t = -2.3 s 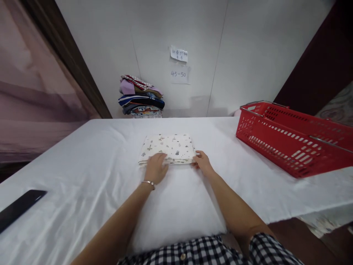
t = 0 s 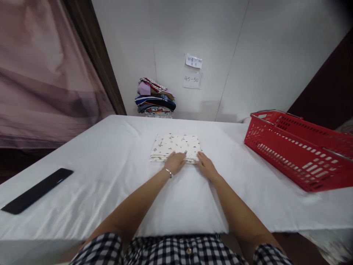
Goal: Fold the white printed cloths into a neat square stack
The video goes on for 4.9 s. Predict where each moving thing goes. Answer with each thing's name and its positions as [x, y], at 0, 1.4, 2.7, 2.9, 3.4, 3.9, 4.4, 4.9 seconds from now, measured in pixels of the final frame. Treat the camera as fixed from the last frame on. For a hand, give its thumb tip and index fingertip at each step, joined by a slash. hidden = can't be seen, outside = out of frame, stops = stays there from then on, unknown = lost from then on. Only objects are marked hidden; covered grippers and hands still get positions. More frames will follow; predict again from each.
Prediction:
white printed cloth: [176, 147] [176, 149] [176, 149] [176, 149] [176, 149] [168, 149] stops
left hand: [185, 161]/[186, 159] [166, 154]/[165, 150] [167, 142]/[164, 139] [162, 139]/[158, 138] [158, 136]/[155, 139] unknown
right hand: [196, 162]/[195, 155] [183, 147]/[184, 141] [186, 143]/[189, 140] [188, 142]/[190, 139] [192, 147]/[198, 139] [189, 149]/[192, 143] [195, 155]/[193, 151] [192, 159]/[187, 156]

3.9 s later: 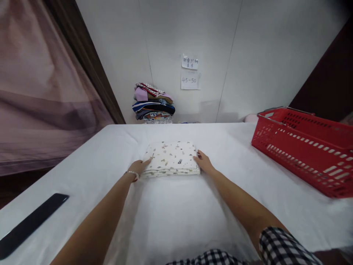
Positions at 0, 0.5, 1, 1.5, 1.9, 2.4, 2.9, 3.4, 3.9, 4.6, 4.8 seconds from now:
right hand: [195, 157]/[197, 150] [201, 163]/[199, 159] [199, 168]/[193, 166] [198, 167]/[194, 167] [197, 171]/[194, 166] [200, 168]/[196, 166] [198, 172]/[195, 167] [201, 169]/[198, 169] [200, 169]/[199, 168] [181, 177]/[177, 167] [181, 177]/[178, 167]

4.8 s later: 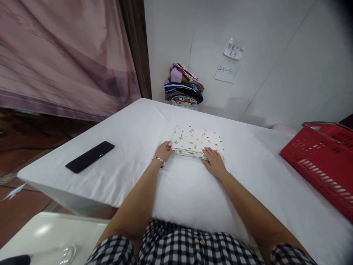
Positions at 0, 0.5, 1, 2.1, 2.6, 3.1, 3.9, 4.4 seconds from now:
left hand: [173, 151]/[171, 143] [171, 150]/[171, 144] [172, 148]/[171, 150] [180, 149]/[181, 149] [180, 147]/[180, 152] stops
right hand: [203, 160]/[201, 150] [204, 159]/[202, 151] [204, 160]/[202, 151] [180, 141]/[181, 134] [187, 141]/[188, 137] [209, 139]/[212, 135] [197, 134]/[199, 130] [181, 135]/[183, 130]

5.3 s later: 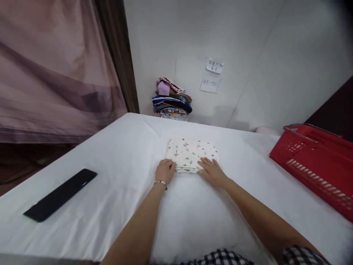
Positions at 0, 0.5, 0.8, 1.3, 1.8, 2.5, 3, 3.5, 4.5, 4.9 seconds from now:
left hand: [175, 163]/[175, 168] [175, 164]/[175, 166] [179, 161]/[178, 158] [189, 159]/[182, 153] [186, 166]/[184, 160] [187, 168]/[187, 164] [170, 166]/[169, 163] [169, 166]/[168, 164] [165, 168]/[164, 165] [177, 169]/[176, 162]
right hand: [200, 171]/[197, 162] [211, 175]/[210, 164] [211, 175]/[209, 164] [211, 175]/[209, 164] [213, 175]/[209, 164] [213, 172]/[210, 165] stops

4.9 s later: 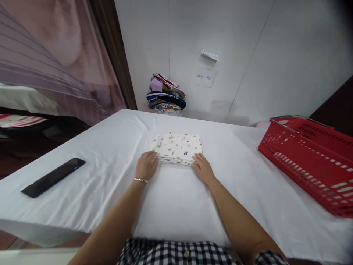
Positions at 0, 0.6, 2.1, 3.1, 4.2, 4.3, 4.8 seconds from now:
left hand: [157, 159]/[157, 154] [160, 158]/[161, 158] [182, 160]/[183, 158] [173, 154]/[171, 159] [165, 152]/[165, 155] stops
right hand: [194, 164]/[192, 158] [193, 164]/[192, 157] [203, 157]/[202, 153] [195, 154]/[195, 149] [172, 143]/[173, 139] [173, 143]/[173, 140] [179, 162]/[178, 156]

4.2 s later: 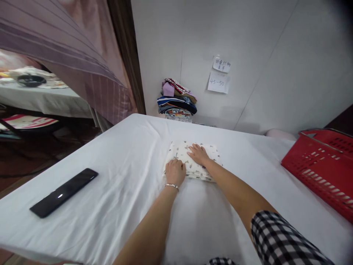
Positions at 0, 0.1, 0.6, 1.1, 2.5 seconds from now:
left hand: [183, 164]/[182, 167] [183, 164]/[182, 167] [185, 165]/[183, 169] [151, 204]/[156, 202] unknown
right hand: [189, 153]/[188, 148] [189, 153]/[189, 149] [199, 176]/[196, 168] [205, 182]/[201, 172] [204, 183]/[201, 172]

